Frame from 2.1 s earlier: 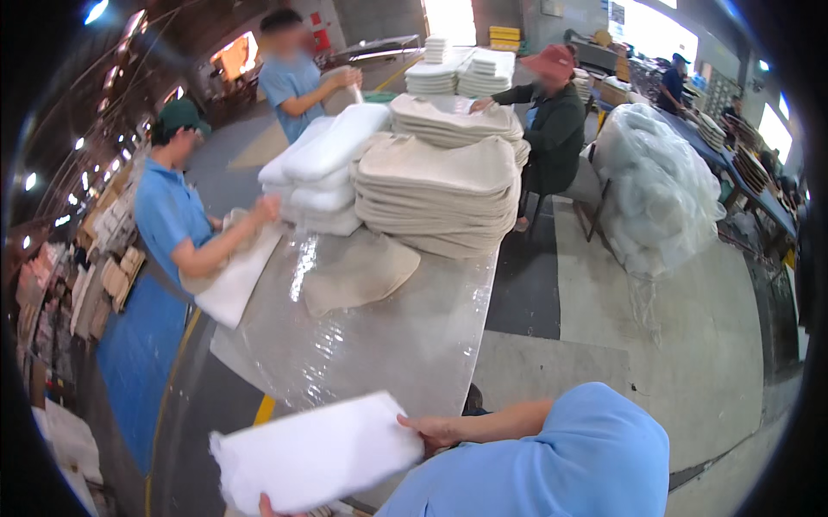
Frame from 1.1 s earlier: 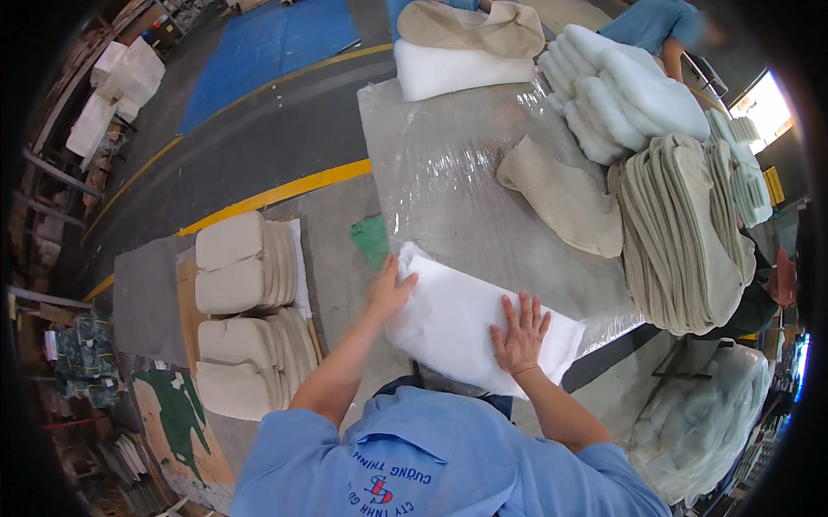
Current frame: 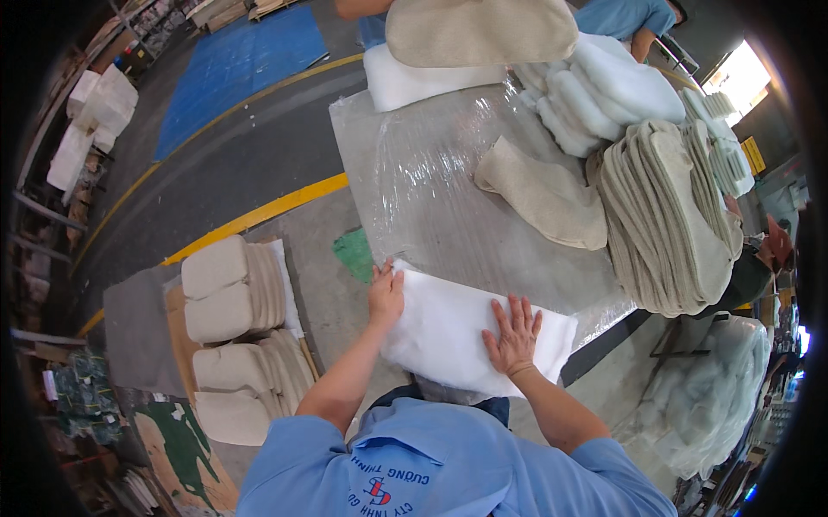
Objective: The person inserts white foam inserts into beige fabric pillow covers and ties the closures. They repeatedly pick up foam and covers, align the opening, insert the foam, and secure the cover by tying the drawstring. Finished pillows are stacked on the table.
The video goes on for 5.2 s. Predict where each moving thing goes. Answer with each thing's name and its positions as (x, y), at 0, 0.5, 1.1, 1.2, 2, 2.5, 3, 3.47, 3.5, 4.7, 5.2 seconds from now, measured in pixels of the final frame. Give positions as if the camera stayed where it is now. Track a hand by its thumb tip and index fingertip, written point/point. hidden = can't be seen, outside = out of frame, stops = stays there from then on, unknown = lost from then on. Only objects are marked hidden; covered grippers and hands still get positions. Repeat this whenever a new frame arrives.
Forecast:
left hand: (402, 272)/(395, 261) (449, 331)/(436, 300) (427, 331)/(414, 301) (448, 354)/(439, 321) (426, 308)/(397, 280) (420, 307)/(387, 296) (444, 333)/(433, 312) (461, 347)/(454, 338) (462, 349)/(457, 341) (440, 353)/(423, 340) (422, 320)/(397, 308)

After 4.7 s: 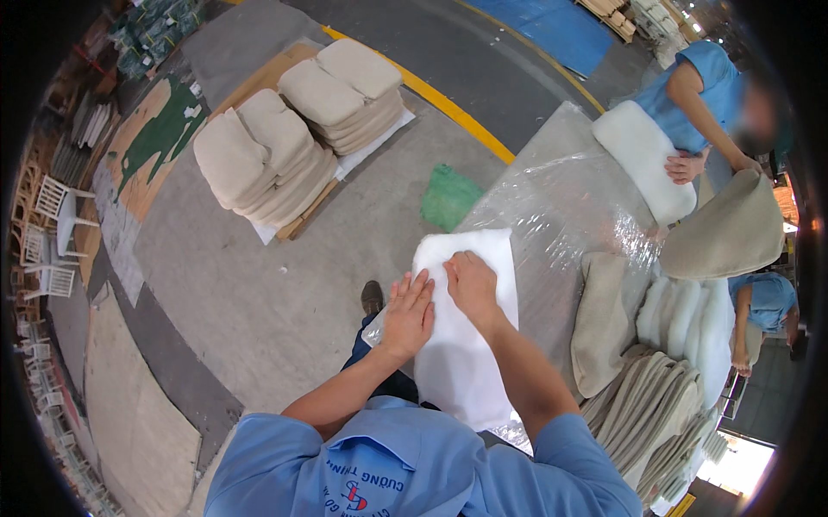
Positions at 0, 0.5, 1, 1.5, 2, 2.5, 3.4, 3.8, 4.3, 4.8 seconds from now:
white foam insert: (463, 331) (464, 327) (444, 333) (455, 334) (457, 366) (454, 354) (453, 355) (461, 364) (468, 345) (526, 294)
small white fiber scrap: hidden hidden (491, 448) (456, 421) (474, 436) (476, 408) hidden hidden (436, 384) (471, 399)
left hand: (428, 306)/(432, 283) (448, 273)/(446, 244) (485, 242)/(491, 220) (462, 231)/(468, 204) (481, 331)/(514, 325) (491, 390)/(501, 397) (510, 361)/(526, 362) (478, 354)/(506, 355) (467, 327)/(500, 311) (538, 274)/(544, 267)
right hand: (447, 265)/(453, 264) (459, 312)/(459, 304) (495, 443)/(489, 445) (458, 418)/(453, 413) (474, 427)/(485, 437) (458, 401)/(473, 399) (509, 375)/(513, 374) (433, 374)/(445, 371) (455, 386)/(459, 376) (478, 394)/(473, 385)

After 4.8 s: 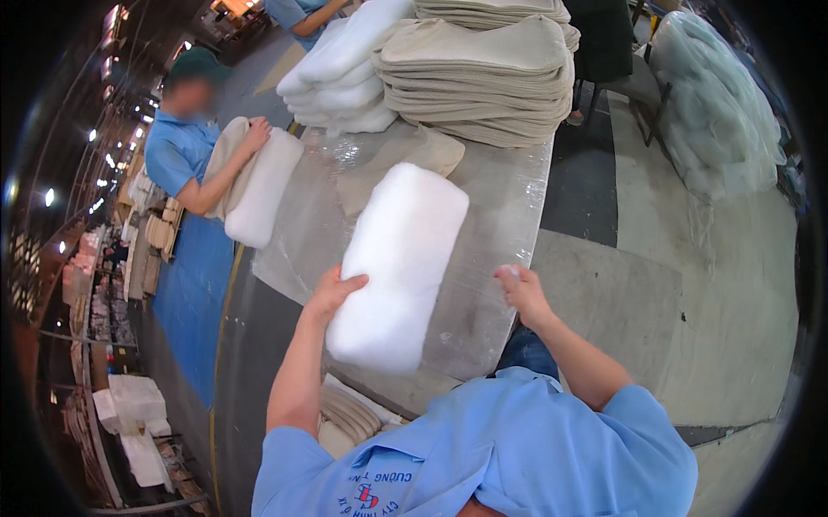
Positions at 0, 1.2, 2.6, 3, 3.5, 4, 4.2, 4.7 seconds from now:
white foam insert: (399, 265) (432, 297) (394, 300) stops
green woven sack: hidden hidden (388, 302) (388, 302) (376, 312) (365, 346) (369, 344) (395, 346)
small white fiber scrap: (507, 271) hidden (400, 320) (408, 266) (373, 340) (385, 382) (390, 400) (396, 318)
left hand: (368, 278)/(367, 267) (456, 327)/(437, 303) (382, 409)/(386, 404) (417, 381)/(421, 379) (367, 358)/(370, 359) (354, 346)/(358, 347) (363, 363)/(366, 365) (389, 407)/(394, 408)
right hand: (499, 269)/(494, 276) (451, 263)/(454, 256) (398, 327)/(401, 318) (400, 270)/(411, 263) (376, 338)/(374, 336) (372, 410)/(369, 405) (392, 399)/(394, 397) (389, 317)/(398, 319)

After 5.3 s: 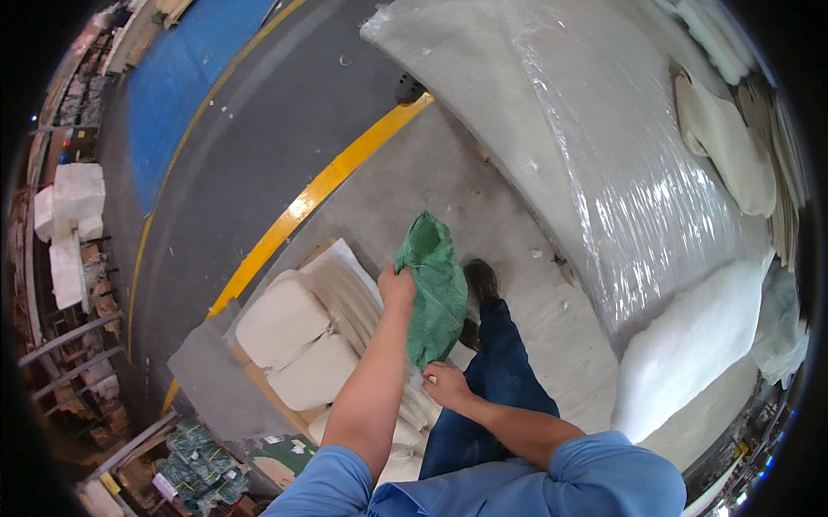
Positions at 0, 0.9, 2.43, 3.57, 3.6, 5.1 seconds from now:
white foam insert: (686, 346) (686, 346) (680, 323) (694, 348) stops
green woven sack: (431, 287) (457, 356) hidden (605, 404) (605, 404) (491, 218)
small white fiber wad: hidden hidden hidden (671, 431) (665, 434) (517, 233)
left hand: (408, 264)/(402, 262) (394, 339)/(404, 321) (556, 341)/(544, 332) (665, 426)/(673, 409) (655, 429)/(664, 414) (435, 380)/(434, 369)
right hand: (422, 382)/(424, 375) (454, 343)/(452, 333) (746, 277)/(736, 271) (683, 441)/(689, 425) (679, 448)/(685, 431) (512, 233)/(513, 228)

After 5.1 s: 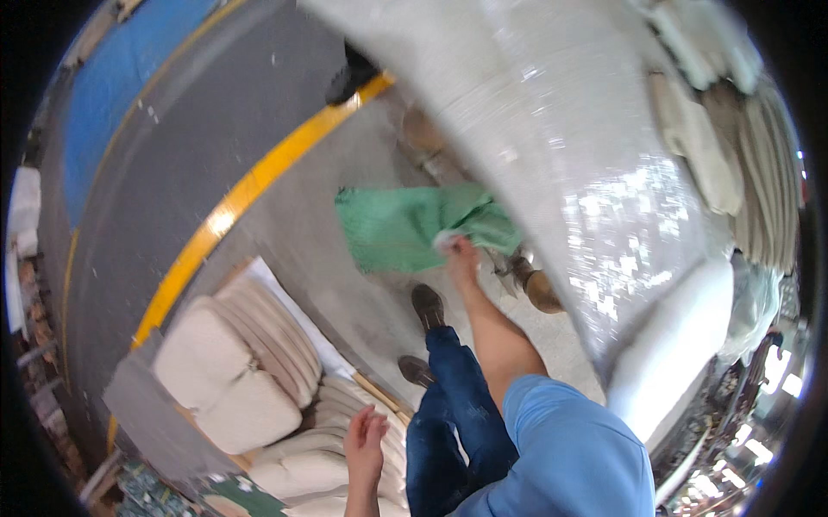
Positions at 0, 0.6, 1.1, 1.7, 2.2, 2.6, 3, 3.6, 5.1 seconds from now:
white foam insert: (673, 346) (673, 346) (673, 346) (673, 346) (673, 346) (673, 346) (673, 346) (673, 346) (688, 338)
green woven sack: (417, 226) (385, 413) (486, 486) (554, 509) (536, 513) (498, 509) outside (480, 458) (617, 419)
small white fiber wad: (446, 240) (345, 471) (469, 487) outside outside (435, 476) hidden hidden hidden
left hand: (376, 420)/(373, 407) (365, 372)/(356, 344) (377, 513)/(385, 477) outside/(460, 477) (425, 501)/(450, 488) outside/(420, 497) outside (389, 471)/(404, 451) (558, 363)/(557, 340)
right hand: (441, 241)/(441, 235) (354, 482)/(340, 464) (461, 499)/(451, 491) outside outside (434, 490)/(424, 481) (399, 394)/(396, 372) (422, 426)/(410, 401) (715, 255)/(697, 244)

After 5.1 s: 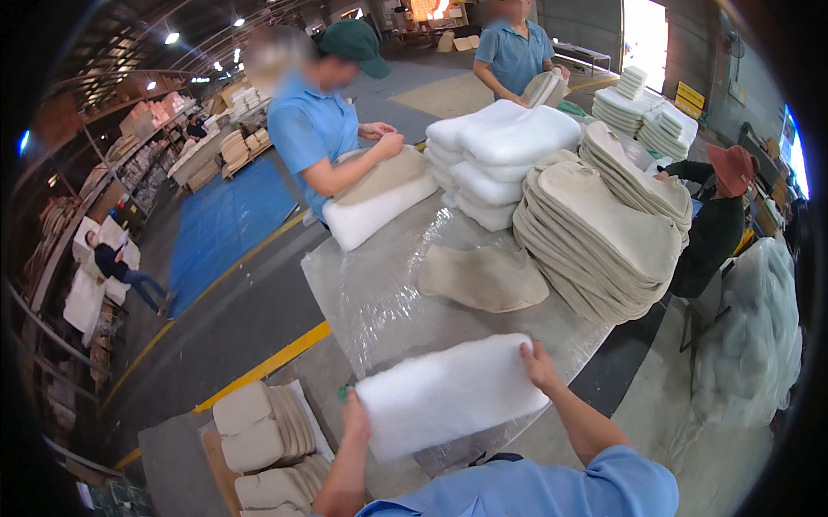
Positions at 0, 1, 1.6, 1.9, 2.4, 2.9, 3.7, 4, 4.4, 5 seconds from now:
white foam insert: (450, 394) (466, 409) (460, 418) (463, 424) (465, 438) (468, 447) stops
beige fabric pillow cover: (483, 278) (483, 278) (462, 290) (488, 307) (474, 326) (461, 370) (440, 373) (400, 367) (394, 367) (408, 353)
left hand: (350, 385)/(365, 387) (443, 433)/(436, 404) (441, 443)/(440, 417) (448, 449)/(450, 421) (438, 431)/(433, 396) (443, 356)/(437, 350) (383, 378)/(421, 361) (330, 371)/(365, 340) (289, 372)/(322, 344) (327, 331)/(375, 316)
right hand: (520, 344)/(527, 344) (553, 332)/(550, 332) (494, 284)/(494, 277) (529, 291)/(528, 282) (512, 311)/(503, 304) (487, 348)/(482, 331) (456, 348)/(446, 319) (451, 349)/(440, 321) (444, 337)/(436, 325) (448, 296)/(444, 291)

